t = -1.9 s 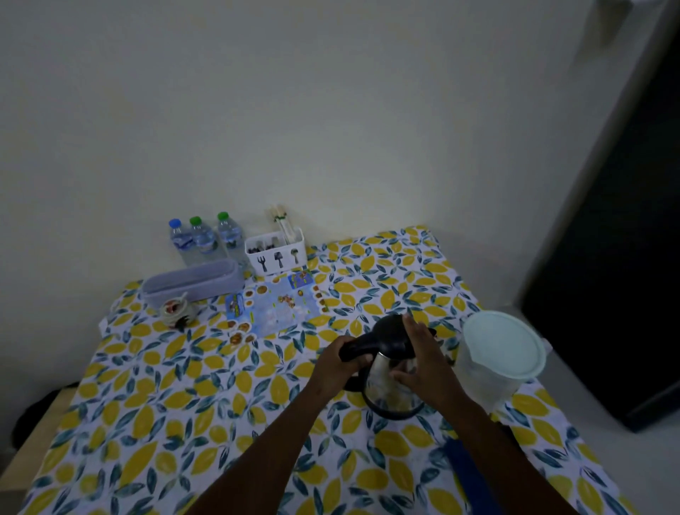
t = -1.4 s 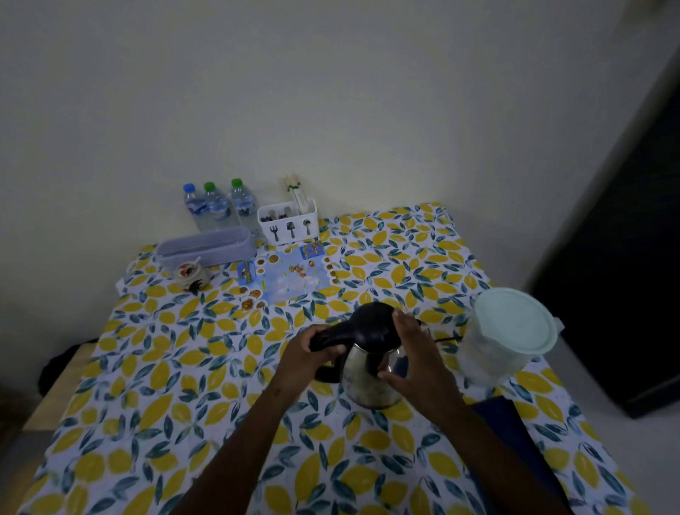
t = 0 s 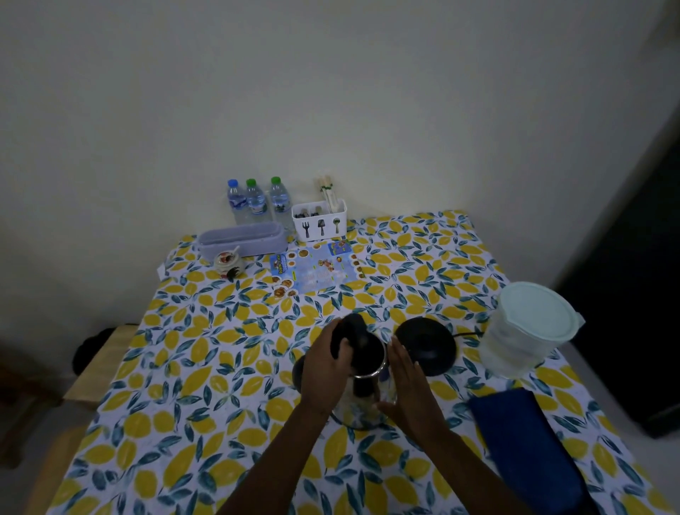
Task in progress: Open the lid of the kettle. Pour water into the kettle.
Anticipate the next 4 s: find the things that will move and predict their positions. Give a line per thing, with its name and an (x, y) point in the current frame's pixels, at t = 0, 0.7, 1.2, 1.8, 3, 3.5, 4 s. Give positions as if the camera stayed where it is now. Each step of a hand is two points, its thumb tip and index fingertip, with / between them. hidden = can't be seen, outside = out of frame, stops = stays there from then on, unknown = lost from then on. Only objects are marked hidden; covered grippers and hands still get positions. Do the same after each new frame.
clear plastic pitcher with mint lid: (527, 329) (527, 329) (527, 329) (527, 329) (518, 328) (498, 341) (439, 342)
left hand: (345, 337)/(341, 318) (291, 348)/(280, 326) (429, 383)/(430, 354) (567, 345)/(551, 307) (557, 345)/(554, 304) (540, 360)/(527, 312) (474, 359)/(450, 303)
right hand: (369, 400)/(391, 344) (377, 406)/(392, 356) (473, 428)/(492, 399) (596, 365)/(602, 354) (558, 317)/(559, 321) (542, 316)/(541, 319) (473, 298)/(474, 301)

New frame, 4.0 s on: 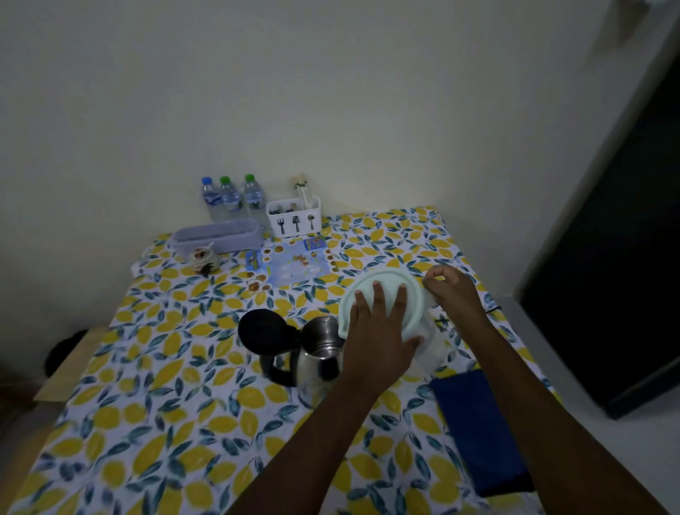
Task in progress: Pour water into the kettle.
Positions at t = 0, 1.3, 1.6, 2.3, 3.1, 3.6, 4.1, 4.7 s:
clear plastic pitcher with mint lid: (393, 322) (386, 309) (387, 310) (385, 307) (421, 320) (470, 313) (478, 302) (486, 310)
left hand: (422, 334)/(400, 284) (401, 316)/(369, 278) (400, 317)/(369, 279) (398, 315)/(369, 276) (452, 328)/(439, 286) (496, 328)/(491, 291) (504, 322)/(497, 287) (500, 323)/(498, 297)
right hand: (424, 280)/(425, 283) (390, 263)/(396, 262) (392, 262)/(396, 263) (390, 260)/(395, 261) (460, 286)/(457, 290) (508, 295)/(508, 296) (512, 286)/(512, 288) (526, 302)/(529, 291)

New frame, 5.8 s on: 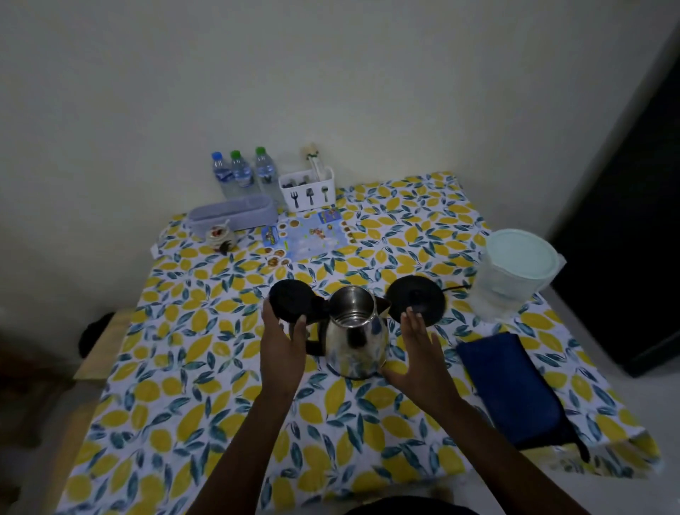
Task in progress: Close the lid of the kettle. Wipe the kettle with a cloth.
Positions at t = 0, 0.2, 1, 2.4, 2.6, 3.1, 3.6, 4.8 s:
dark blue cloth: (515, 390) (515, 390) (515, 390) (468, 348) (436, 318) (365, 302) (360, 309) (360, 342)
left hand: (303, 317)/(266, 297) (338, 309)/(322, 275) (383, 309)/(381, 287) (434, 328)/(434, 311) (389, 310)/(387, 295) (356, 314)/(330, 311) (354, 318)/(327, 305) (317, 320)/(316, 297)
right hand: (375, 367)/(404, 313) (377, 371)/(412, 319) (393, 360)/(416, 310) (467, 342)/(465, 321) (433, 306)/(428, 287) (343, 280)/(342, 285) (363, 316)/(359, 288) (352, 331)/(385, 325)

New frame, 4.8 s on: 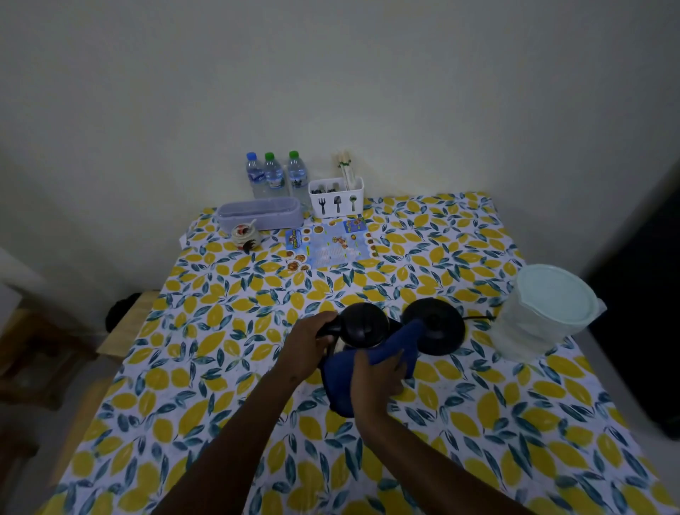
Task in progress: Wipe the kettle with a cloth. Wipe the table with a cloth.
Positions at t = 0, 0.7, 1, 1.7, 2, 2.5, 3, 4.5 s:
steel kettle with black lid and handle: (361, 345) (362, 349) (362, 345) (362, 350) (362, 341) (358, 312) stops
dark blue cloth: (369, 364) (364, 391) (358, 368) (378, 392) (395, 367) (405, 373) (400, 376) (405, 380)
left hand: (327, 335)/(329, 312) (318, 334)/(332, 312) (316, 335)/(331, 313) (344, 345)/(334, 319) (341, 327)/(332, 317) (337, 301)/(331, 296) (329, 415)/(308, 380) (325, 455)/(298, 392)
right hand: (362, 352)/(397, 350) (358, 382)/(400, 374) (353, 361)/(395, 354) (385, 385)/(399, 367) (400, 372)/(402, 358) (392, 383)/(404, 355) (375, 384)/(386, 358) (390, 385)/(393, 360)

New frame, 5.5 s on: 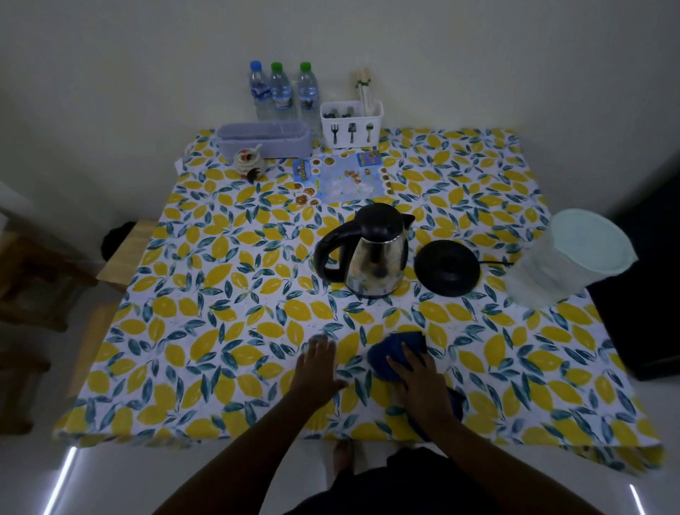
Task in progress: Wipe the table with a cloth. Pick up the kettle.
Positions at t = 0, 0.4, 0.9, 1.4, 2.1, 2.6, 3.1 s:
steel kettle with black lid and handle: (376, 251) (376, 251) (376, 251) (376, 251) (370, 250) (396, 238) (460, 241)
dark blue cloth: (410, 373) (513, 369) (534, 366) (532, 343) stops
left hand: (351, 381)/(334, 339) (429, 376)/(422, 337) (461, 372)/(454, 336) (414, 321)/(404, 296) (353, 246)/(343, 231) (391, 221)/(376, 232) (455, 217)/(442, 217)
right hand: (402, 378)/(394, 356) (491, 377)/(495, 352) (497, 373)/(504, 357) (452, 327)/(455, 298) (370, 254)/(378, 207) (405, 240)/(422, 189) (470, 241)/(493, 195)

